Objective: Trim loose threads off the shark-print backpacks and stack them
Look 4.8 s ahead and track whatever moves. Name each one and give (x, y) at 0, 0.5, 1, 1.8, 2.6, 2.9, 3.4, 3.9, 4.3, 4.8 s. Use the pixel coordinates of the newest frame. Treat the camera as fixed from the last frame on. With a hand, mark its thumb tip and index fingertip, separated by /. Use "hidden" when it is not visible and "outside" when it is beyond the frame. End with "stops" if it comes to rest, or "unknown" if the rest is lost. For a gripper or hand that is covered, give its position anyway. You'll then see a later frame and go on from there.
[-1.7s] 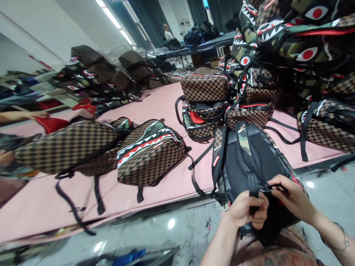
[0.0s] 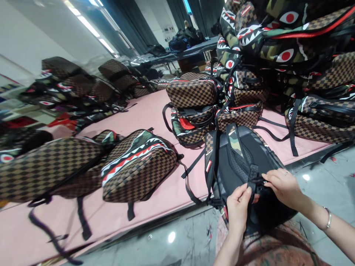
black thread snips with red tag: (265, 182) (265, 182) (281, 172) (277, 173) (274, 177) (273, 180) (278, 179) (291, 180) stops
left hand: (252, 188)/(252, 185) (254, 190)/(256, 188) (236, 190)/(249, 213) (257, 163)/(260, 164) (264, 179)/(264, 173) (262, 177)/(266, 176) (263, 172)/(267, 180) (271, 180)/(268, 178) (273, 181)/(270, 180) (272, 181)/(272, 181)
right hand: (266, 183)/(261, 178) (266, 183)/(262, 182) (282, 173)/(279, 171) (274, 176)/(268, 171) (269, 180)/(265, 177) (269, 182)/(268, 182) (271, 182)/(272, 180) (288, 180)/(284, 178) (287, 185)/(283, 183) (289, 184)/(285, 183)

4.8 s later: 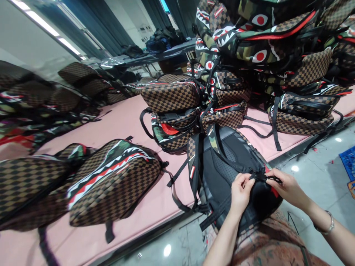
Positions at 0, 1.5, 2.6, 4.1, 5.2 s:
checkered shark-print backpack: (234, 179) (233, 178) (234, 177) (236, 182) (217, 156)
black thread snips with red tag: (271, 178) (267, 175) (267, 176) (267, 170) (258, 179)
left hand: (254, 180)/(254, 180) (256, 180)/(257, 184) (252, 173)/(250, 181) (237, 181)/(242, 181) unknown
right hand: (269, 180)/(266, 179) (265, 176)/(265, 176) (269, 179)/(265, 175) (263, 173)/(264, 170) (258, 178)/(255, 167)

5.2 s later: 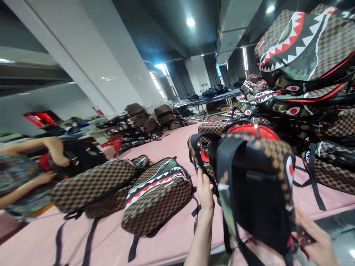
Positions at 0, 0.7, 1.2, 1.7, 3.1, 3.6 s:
checkered shark-print backpack: (252, 192) (246, 184) (247, 185) (249, 185) (260, 182) (259, 180)
black thread snips with red tag: (300, 235) (294, 210) (281, 187) (284, 191) (262, 173) (256, 172)
right hand: (300, 234)/(295, 217) (293, 219)/(289, 201) (279, 192)/(274, 186) (282, 193)/(274, 190) (260, 179)/(259, 169) (250, 174)/(253, 172)

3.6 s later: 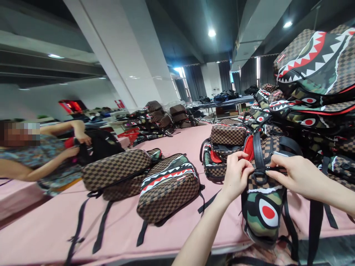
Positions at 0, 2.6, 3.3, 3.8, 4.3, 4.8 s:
checkered shark-print backpack: (267, 186) (179, 159) stops
checkered shark-print backpack: (229, 134) (229, 130) (234, 154) (296, 230) (297, 231) (293, 231)
black thread snips with red tag: (275, 170) hidden hidden outside outside outside
left hand: (250, 167)/(252, 169) (232, 134)/(232, 125) (233, 166)/(232, 164) outside outside (344, 263)/outside

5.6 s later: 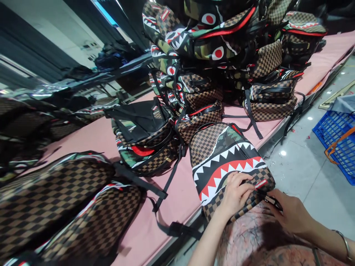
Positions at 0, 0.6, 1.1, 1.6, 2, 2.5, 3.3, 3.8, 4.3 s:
black thread snips with red tag: (271, 201) (263, 199) (262, 195) (282, 175) (277, 175) (276, 176) (272, 181) (277, 171) (276, 172)
left hand: (251, 189)/(255, 189) (252, 189)/(259, 190) (251, 184)/(257, 188) (257, 215)/(256, 210) (242, 206)/(242, 208) (235, 201)/(235, 204) (239, 202)/(239, 204) (249, 203)/(249, 203) (251, 202)/(254, 193)
right hand: (271, 202)/(268, 197) (266, 200)/(264, 201) (265, 200)/(263, 201) (283, 178)/(280, 174) (277, 177)/(272, 177) (276, 177)/(271, 178) (268, 181)/(264, 184) (273, 176)/(271, 176) (275, 174)/(276, 175)

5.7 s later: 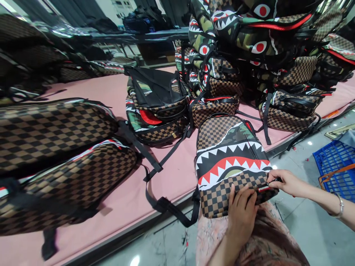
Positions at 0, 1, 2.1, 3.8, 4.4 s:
checkered shark-print backpack: (233, 164) (232, 172) (229, 160) (229, 173) (220, 176)
black thread snips with red tag: (274, 180) (256, 134) (244, 129) (237, 185) (225, 196)
right hand: (269, 184)/(270, 185) (254, 134)/(253, 134) (246, 130)/(245, 130) (235, 186)/(236, 191) (226, 200)/(223, 194)

